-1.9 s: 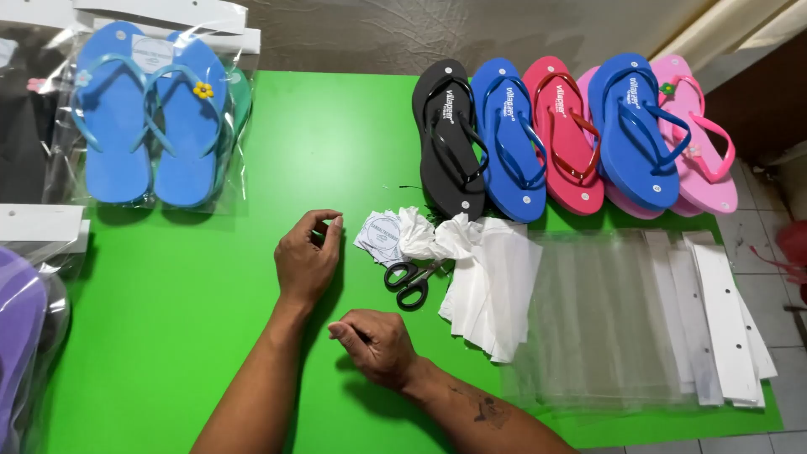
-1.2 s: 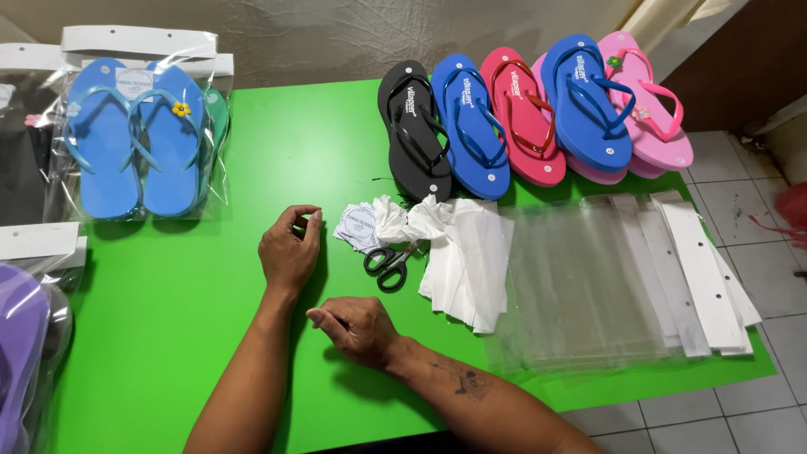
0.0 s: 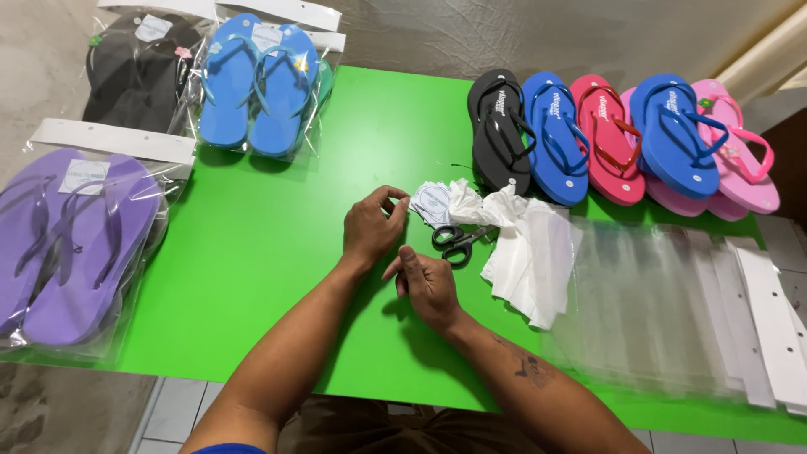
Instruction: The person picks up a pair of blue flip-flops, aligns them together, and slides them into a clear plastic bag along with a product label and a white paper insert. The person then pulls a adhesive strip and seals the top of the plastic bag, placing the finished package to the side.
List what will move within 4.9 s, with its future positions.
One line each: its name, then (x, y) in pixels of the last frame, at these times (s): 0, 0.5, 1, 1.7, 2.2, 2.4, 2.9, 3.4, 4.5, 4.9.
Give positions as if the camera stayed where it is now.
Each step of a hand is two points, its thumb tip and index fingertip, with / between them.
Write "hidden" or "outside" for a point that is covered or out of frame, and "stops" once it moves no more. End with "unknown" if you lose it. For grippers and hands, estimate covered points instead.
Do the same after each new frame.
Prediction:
right hand: (406, 246)/(385, 277) (397, 250)/(382, 277) (396, 255)/(382, 282) (395, 256)/(382, 281) (392, 260)/(380, 284) (392, 261)/(380, 285) (391, 262)/(380, 287) (386, 283)/(384, 294) (686, 163)/(663, 175) (687, 164)/(674, 173)

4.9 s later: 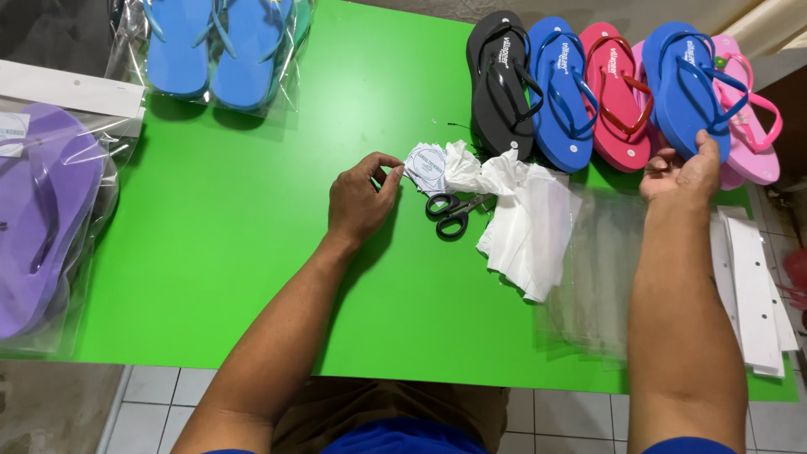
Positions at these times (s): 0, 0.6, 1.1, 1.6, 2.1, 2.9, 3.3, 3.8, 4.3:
blue flip-flop: (691, 93) (673, 60) (390, 157) (387, 172) (457, 264) (391, 304) (385, 306) (382, 276) (374, 275)
blue flip-flop: hidden hidden (306, 86) (302, 90) (319, 161) (314, 221) (320, 217) (306, 193) (303, 189)
left hand: (401, 169)/(398, 169) (401, 170)/(398, 170) (300, 139)/(345, 145) (285, 128)/(319, 142) (283, 128)/(298, 137) (304, 165)/(291, 163) (315, 169)/(304, 168) (292, 151)/(297, 161) (289, 146)/(295, 161)
right hand: (700, 131)/(683, 140) (683, 121)/(673, 121) (445, 204)/(450, 208) (450, 210)/(452, 206) (519, 187)/(520, 177) (407, 253)/(419, 224) (394, 271)/(390, 242) (406, 248)/(394, 233) (381, 255)/(381, 229)

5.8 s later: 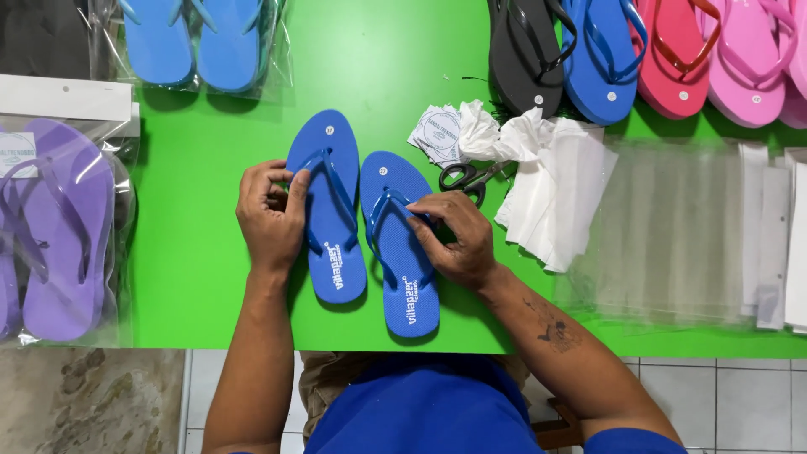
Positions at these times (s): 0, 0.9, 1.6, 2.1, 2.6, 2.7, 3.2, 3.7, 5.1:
blue flip-flop: (401, 242) (405, 233) (418, 238) (420, 236) (415, 236) (416, 237) (429, 221) (418, 234) (416, 241)
blue flip-flop: (328, 206) (343, 244) (353, 243) (349, 243) (348, 244) (348, 250) (337, 251) stops
left hand: (303, 171)/(292, 180) (346, 240)/(307, 210) (399, 209)/(380, 203) (397, 210)/(401, 185) (344, 215)/(324, 202) (332, 215)/(323, 212) (323, 223)/(316, 218) (325, 218)/(317, 212) (431, 224)/(431, 207)
right hand: (410, 215)/(407, 205) (433, 235)/(441, 217) (446, 236)/(449, 227) (448, 234)/(449, 223) (445, 235)/(446, 225) (447, 235)/(448, 225) (464, 231)/(464, 223) (451, 234)/(452, 224) (447, 235)/(446, 226)

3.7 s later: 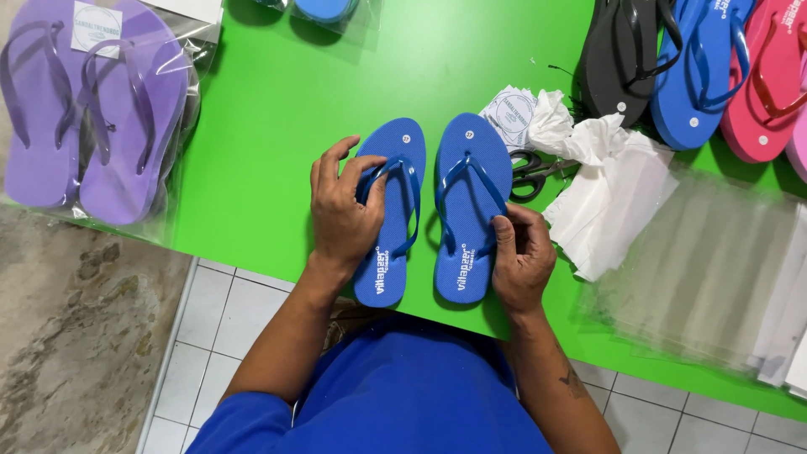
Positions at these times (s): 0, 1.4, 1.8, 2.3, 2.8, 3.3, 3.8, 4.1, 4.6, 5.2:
left hand: (384, 169)/(380, 161) (487, 201)/(491, 183) (491, 198)/(491, 184) (488, 200)/(491, 188) (380, 152)/(380, 128) (397, 162)/(393, 139) (404, 165)/(411, 144) (402, 161)/(406, 147) (400, 161)/(409, 149) (388, 155)/(380, 133)
right hand: (502, 215)/(503, 206) (497, 216)/(496, 207) (515, 217)/(500, 209) (501, 221)/(501, 208) (502, 216)/(504, 207) (490, 221)/(497, 220) (489, 221)/(497, 216) (488, 221)/(497, 216) (484, 221)/(493, 217) (498, 221)/(504, 216)

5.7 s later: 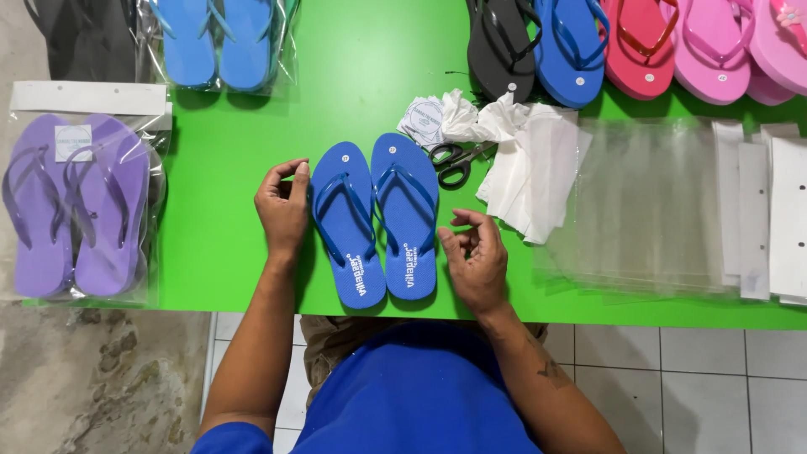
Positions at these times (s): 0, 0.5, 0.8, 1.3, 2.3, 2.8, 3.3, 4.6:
thin black string fastener: (456, 73) (456, 73) (456, 73) (455, 78) (435, 85) (436, 87) (432, 87) (450, 249)
left hand: (305, 167)/(306, 164) (362, 97)/(358, 92) (431, 78)/(427, 67) (452, 76)/(444, 72) (420, 83)/(416, 87) (436, 80)/(416, 85) (417, 87)/(400, 78) (413, 280)/(400, 271)
right hand: (445, 228)/(458, 214) (456, 274)/(462, 262) (464, 274)/(464, 266) (463, 270)/(461, 266) (455, 270)/(455, 267) (454, 270)/(454, 267) (455, 270)/(454, 267) (441, 257)/(445, 235)

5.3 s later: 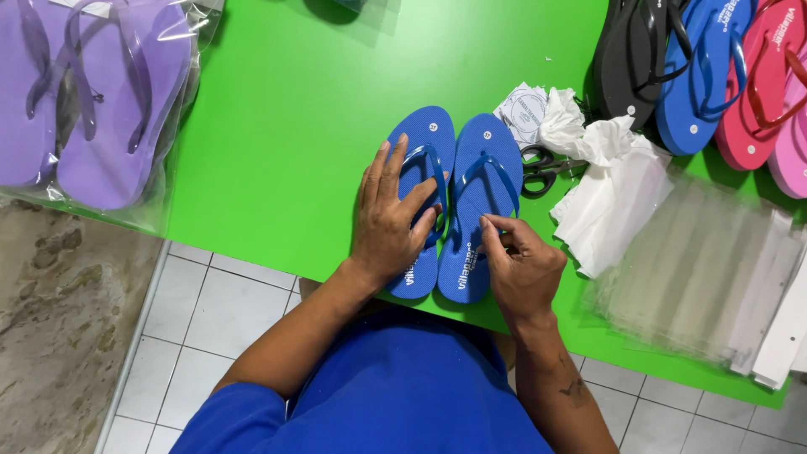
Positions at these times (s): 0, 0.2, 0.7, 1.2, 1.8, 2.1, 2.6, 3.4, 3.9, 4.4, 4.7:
thin black string fastener: (464, 221) (452, 220) (449, 221) (454, 220) (474, 201) (473, 197) (472, 202) stops
left hand: (438, 202)/(438, 181) (439, 203)/(437, 188) (445, 208)/(438, 206) (430, 206)/(432, 198) (472, 186)/(472, 182) (466, 186)/(470, 169) (469, 195)/(467, 175) (471, 195)/(473, 187) (471, 199)/(475, 190) (469, 206)/(467, 191) (471, 205)/(467, 205)
right hand: (486, 219)/(484, 215) (475, 219)/(471, 214) (474, 217)/(471, 214) (478, 222)/(479, 221) (492, 190)/(490, 183) (485, 193)/(486, 186) (486, 196)/(486, 191) (479, 199)/(481, 196) stops

